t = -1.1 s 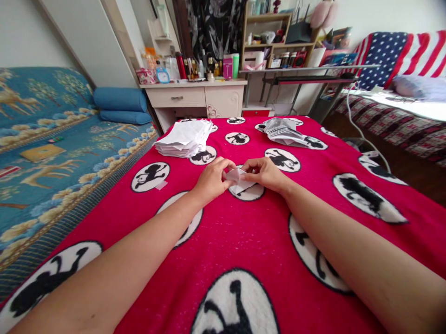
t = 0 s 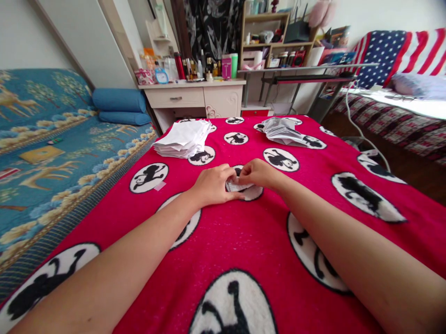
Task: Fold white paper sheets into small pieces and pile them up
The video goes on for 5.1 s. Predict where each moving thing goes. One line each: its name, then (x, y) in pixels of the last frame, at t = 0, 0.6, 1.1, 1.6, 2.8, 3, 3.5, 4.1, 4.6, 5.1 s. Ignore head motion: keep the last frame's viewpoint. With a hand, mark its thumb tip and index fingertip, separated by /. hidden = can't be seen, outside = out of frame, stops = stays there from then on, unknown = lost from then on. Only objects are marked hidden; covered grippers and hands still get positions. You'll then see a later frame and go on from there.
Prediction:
folded white paper: (237, 185) (234, 167) (235, 171) (240, 182) (240, 182) (242, 183) (232, 163) (228, 164) (229, 167) (230, 167)
left hand: (244, 196)/(235, 182) (232, 168)/(230, 174) (238, 174)/(232, 184) (241, 178)/(233, 187) (239, 175)/(227, 186) (242, 180)/(228, 190) (230, 164)/(227, 177) (234, 162)/(230, 176) (232, 162)/(230, 176) (233, 166)/(231, 176)
right hand: (236, 182)/(244, 184) (234, 163)/(235, 164) (232, 165)/(241, 173) (237, 160)/(248, 175) (235, 161)/(243, 174) (239, 159)/(250, 173) (231, 164)/(234, 169) (232, 166)/(228, 170) (232, 167)/(230, 174) (234, 167)/(231, 174)

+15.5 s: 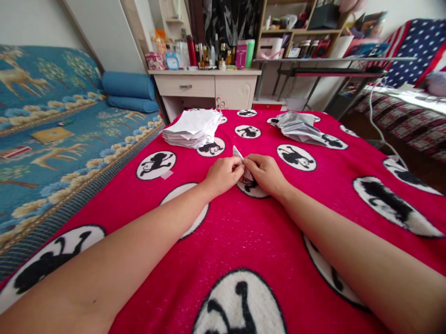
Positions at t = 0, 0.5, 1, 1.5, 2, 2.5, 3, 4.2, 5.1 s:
folded white paper: (241, 160) (242, 161) (240, 171) (236, 165) (241, 152) (237, 153) (239, 161) (242, 161) (242, 167)
left hand: (243, 167)/(242, 174) (242, 155)/(234, 162) (245, 157)/(235, 163) (234, 151)/(230, 163) (233, 148)/(229, 153) (241, 155)/(242, 150) (242, 156)/(245, 151) (236, 163)/(239, 163) (235, 162)/(240, 153)
right hand: (245, 160)/(248, 172) (247, 158)/(250, 170) (241, 163)/(244, 172) (242, 163)/(245, 168) (252, 156)/(251, 159) (241, 160)/(244, 161) (242, 160)/(243, 164) (249, 162)/(248, 165) (252, 165)/(243, 161)

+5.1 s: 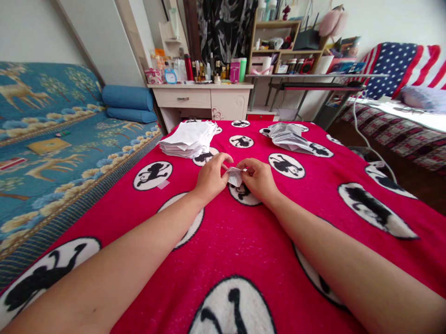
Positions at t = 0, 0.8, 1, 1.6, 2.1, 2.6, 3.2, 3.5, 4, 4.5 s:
folded white paper: (235, 176) (239, 166) (236, 171) (237, 183) (238, 184) (233, 173) (236, 170) (236, 165) (239, 166) (236, 171)
left hand: (229, 171)/(233, 163) (240, 173)/(240, 168) (236, 167)/(236, 166) (241, 173)/(236, 170) (243, 168)/(237, 181) (235, 162)/(232, 172) (235, 161)/(230, 173) (231, 157)/(232, 164) (234, 169)/(237, 158) (235, 166)/(235, 166)
right hand: (245, 174)/(236, 170) (247, 168)/(246, 165) (239, 163)/(239, 166) (235, 169)/(243, 178) (236, 167)/(240, 179) (235, 165)/(239, 175) (240, 164)/(241, 169) (236, 166)/(239, 165) (247, 163)/(246, 160) (238, 165)/(238, 164)

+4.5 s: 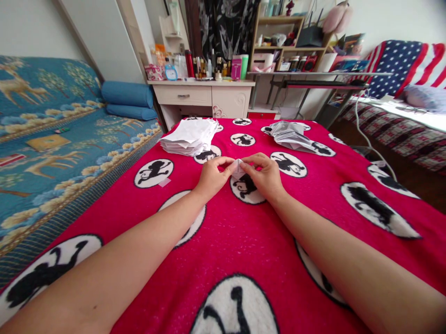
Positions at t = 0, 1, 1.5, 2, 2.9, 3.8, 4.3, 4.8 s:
left hand: (237, 164)/(237, 164) (220, 164)/(225, 162) (235, 175)/(237, 167) (231, 169)/(231, 171) (237, 172)/(234, 173) (226, 172)/(224, 171) (227, 170)/(224, 170) (230, 173)/(228, 171)
right hand: (241, 163)/(240, 162) (255, 163)/(249, 163) (252, 163)/(248, 162) (240, 171)/(241, 169) (240, 171)/(237, 172) (245, 172)/(246, 171) (249, 168)/(244, 168) (242, 172)/(241, 173)

